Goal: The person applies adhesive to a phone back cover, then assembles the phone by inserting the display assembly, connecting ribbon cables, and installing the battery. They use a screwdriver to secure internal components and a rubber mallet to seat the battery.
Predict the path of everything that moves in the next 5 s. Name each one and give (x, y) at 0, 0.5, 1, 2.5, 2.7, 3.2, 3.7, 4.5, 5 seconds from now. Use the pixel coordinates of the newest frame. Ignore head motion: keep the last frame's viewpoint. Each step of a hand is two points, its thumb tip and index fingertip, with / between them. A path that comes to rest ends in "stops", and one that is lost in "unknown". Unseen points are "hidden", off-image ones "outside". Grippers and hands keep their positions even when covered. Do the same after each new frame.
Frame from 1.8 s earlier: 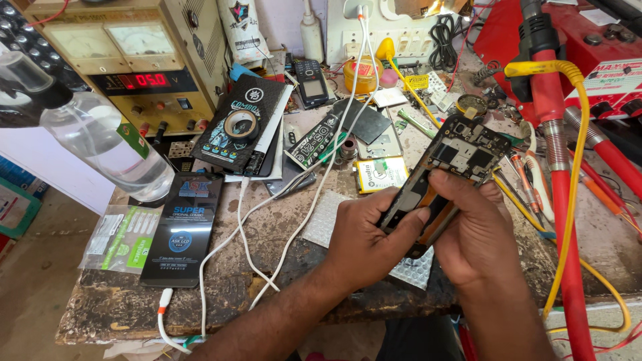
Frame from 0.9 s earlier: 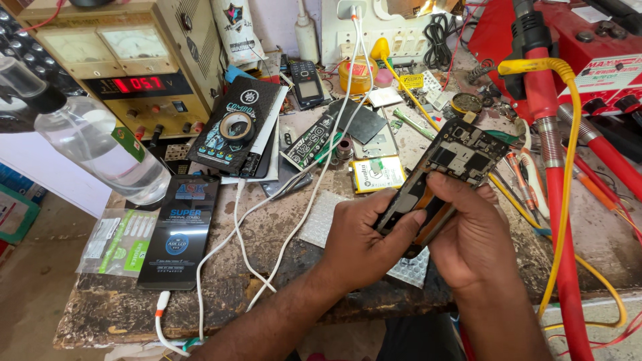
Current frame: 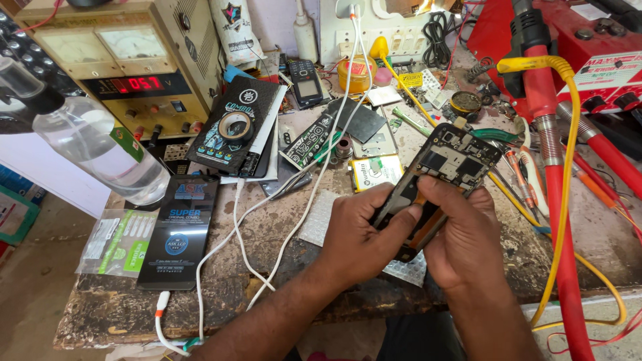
opened smartphone chassis: (437, 189) (419, 183) (426, 186) (332, 154) (354, 158) (364, 155) (359, 160) (364, 180) (373, 182)
white and yellow phone battery: (376, 171) (376, 171) (376, 171) (406, 173) (372, 185) (373, 171) (371, 178) (371, 194) (379, 196)
left hand: (413, 211)/(407, 218) (404, 198)/(410, 203) (406, 217)/(412, 209) (299, 151)/(328, 141) (300, 155)/(350, 144) (350, 168)/(369, 157) (355, 172)/(363, 158) (354, 170)/(362, 165) (376, 181)/(379, 170)
right hand: (430, 183)/(438, 168) (421, 191)/(421, 176) (421, 173)/(423, 166) (401, 200)/(430, 163) (369, 210)/(389, 178) (366, 205)/(388, 170) (371, 211)/(398, 170) (402, 201)/(396, 188) (404, 191)/(401, 185)

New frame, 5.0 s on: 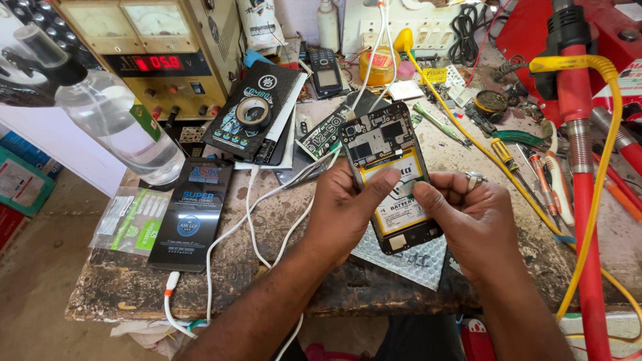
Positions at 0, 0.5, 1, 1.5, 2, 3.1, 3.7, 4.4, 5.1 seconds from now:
opened smartphone chassis: (389, 178) (383, 173) (391, 171) (384, 236) (379, 235) (366, 233) (373, 231) (369, 235) (377, 236)
white and yellow phone battery: (396, 193) (389, 189) (399, 188) (399, 241) (388, 241) (373, 243) (377, 241) (370, 240) (378, 243)
left hand: (394, 177)/(397, 166) (382, 166)/(389, 158) (386, 161)/(394, 161) (329, 210)/(337, 187) (350, 262)/(351, 210) (348, 263)/(347, 209) (348, 265)/(350, 222) (349, 265)/(351, 222) (348, 263)/(356, 245)
right hand: (421, 190)/(417, 183) (423, 202)/(412, 191) (406, 217)/(432, 175) (405, 276)/(409, 230) (391, 225)/(389, 211) (395, 233)/(366, 219) (393, 232)/(370, 219) (390, 251)/(358, 242) (390, 225)/(370, 213)

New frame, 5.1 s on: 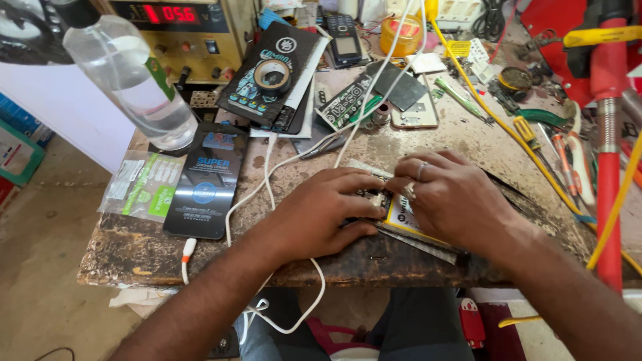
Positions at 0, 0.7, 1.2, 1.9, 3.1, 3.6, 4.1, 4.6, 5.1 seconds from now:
opened smartphone chassis: (401, 209) (415, 213) (402, 213) (406, 207) (405, 204) (404, 202) (403, 202) (406, 203) (409, 205)
white and yellow phone battery: (405, 214) (420, 214) (406, 214) (415, 207) (416, 204) (416, 202) (415, 202) (417, 203) (421, 203)
thin black rectangular sheet: (396, 85) (396, 85) (396, 85) (399, 82) (485, 138) stops
silver motherboard shield plate: hidden hidden hidden hidden (402, 80) (402, 80) (413, 69) (426, 94) (371, 180)
left hand: (372, 234)/(381, 216) (367, 237)/(371, 182) (370, 238)/(371, 164) (374, 238)/(369, 159) (368, 238)/(367, 153) (369, 237)/(367, 149) (369, 237)/(368, 150) (364, 238)/(364, 145) (362, 228)/(365, 135)
right hand: (414, 198)/(393, 186) (454, 263)/(468, 220) (436, 261)/(452, 209) (417, 99)/(428, 76) (422, 102)/(424, 86) (396, 100)/(389, 61) (420, 58)/(415, 60) (444, 81)/(430, 69) (383, 163)/(374, 157)

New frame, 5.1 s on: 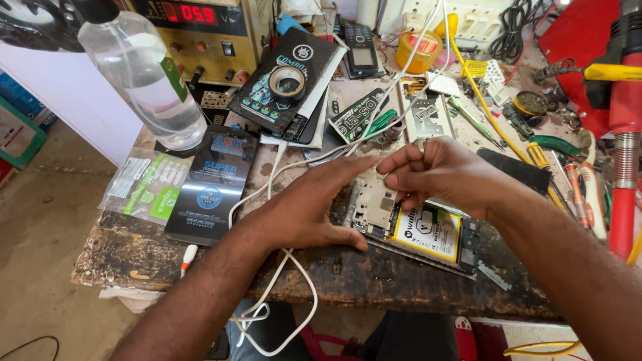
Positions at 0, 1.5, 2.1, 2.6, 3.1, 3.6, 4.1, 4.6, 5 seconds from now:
opened smartphone chassis: (416, 231) (408, 221) (408, 220) (406, 220) (408, 221) (406, 222) (411, 224) stops
white and yellow phone battery: (429, 230) (419, 216) (416, 212) (413, 212) (415, 213) (413, 219) (420, 224) (425, 229) (425, 227)
silver motherboard shield plate: (377, 200) (377, 211) stops
gold phone back cover: (425, 112) (425, 112) (425, 112) (425, 112) (425, 112) (425, 112) (425, 112) (424, 120) (429, 146)
left hand: (366, 250)/(377, 155) (363, 217)/(381, 178) (364, 215)/(383, 175) (361, 220)/(377, 180) (361, 221)/(374, 181) (364, 226)/(370, 198) (375, 229)/(372, 210) (374, 234)/(369, 210) (371, 220)/(370, 207)
right hand: (391, 183)/(382, 176) (386, 232)/(401, 191) (385, 225)/(408, 192) (385, 227)/(404, 195) (382, 227)/(398, 195) (395, 240)/(401, 203) (405, 238)/(405, 196) (448, 139)/(451, 127) (460, 172)/(463, 155)

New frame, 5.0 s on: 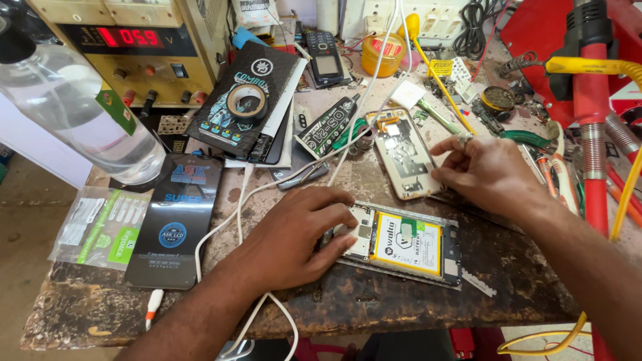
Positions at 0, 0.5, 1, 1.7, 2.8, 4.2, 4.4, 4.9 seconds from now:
green precision screwdriver: (443, 120) (435, 110) (490, 125) (480, 138) (422, 132) (479, 100) (469, 103) (455, 103)
left hand: (351, 241)/(349, 226) (351, 236)/(350, 223) (351, 239)/(349, 224) (351, 235)/(351, 221) (379, 223)/(368, 188) (375, 182)/(365, 180) (376, 184)/(373, 171) (376, 178)/(386, 165)
right hand: (438, 175)/(439, 157) (442, 122)/(442, 109) (472, 151)/(508, 92) (449, 173)/(486, 124) (418, 149)/(455, 86) (468, 127)/(527, 76) (456, 137)/(516, 82) (446, 153)/(512, 96)

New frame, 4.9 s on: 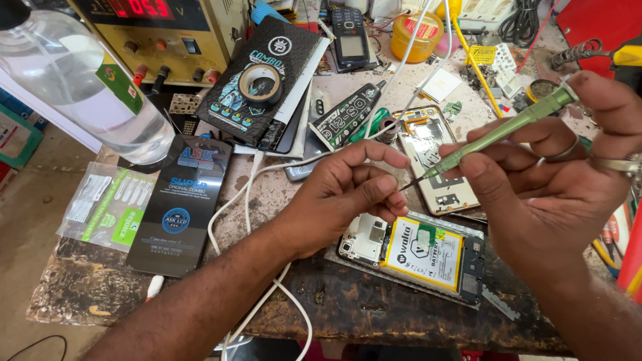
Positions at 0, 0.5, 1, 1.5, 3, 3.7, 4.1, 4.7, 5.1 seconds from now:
green precision screwdriver: (499, 133) (494, 138) (494, 144) (444, 159) (426, 175) (420, 172) (417, 176) (529, 98) (487, 128)
left hand: (389, 182)/(402, 168) (389, 181)/(406, 168) (391, 184)/(407, 164) (389, 217)/(418, 153) (380, 229)/(389, 157) (380, 230)/(391, 160) (381, 230)/(393, 161) (381, 213)/(393, 169) (372, 194)/(385, 165)
right hand: (474, 161)/(567, 101) (469, 166)/(566, 109) (469, 171)/(563, 114) (429, 186)/(463, 128) (409, 194)/(448, 157) (408, 191)/(452, 150) (415, 193)/(445, 152) (498, 125)/(571, 69) (473, 147)/(524, 106)

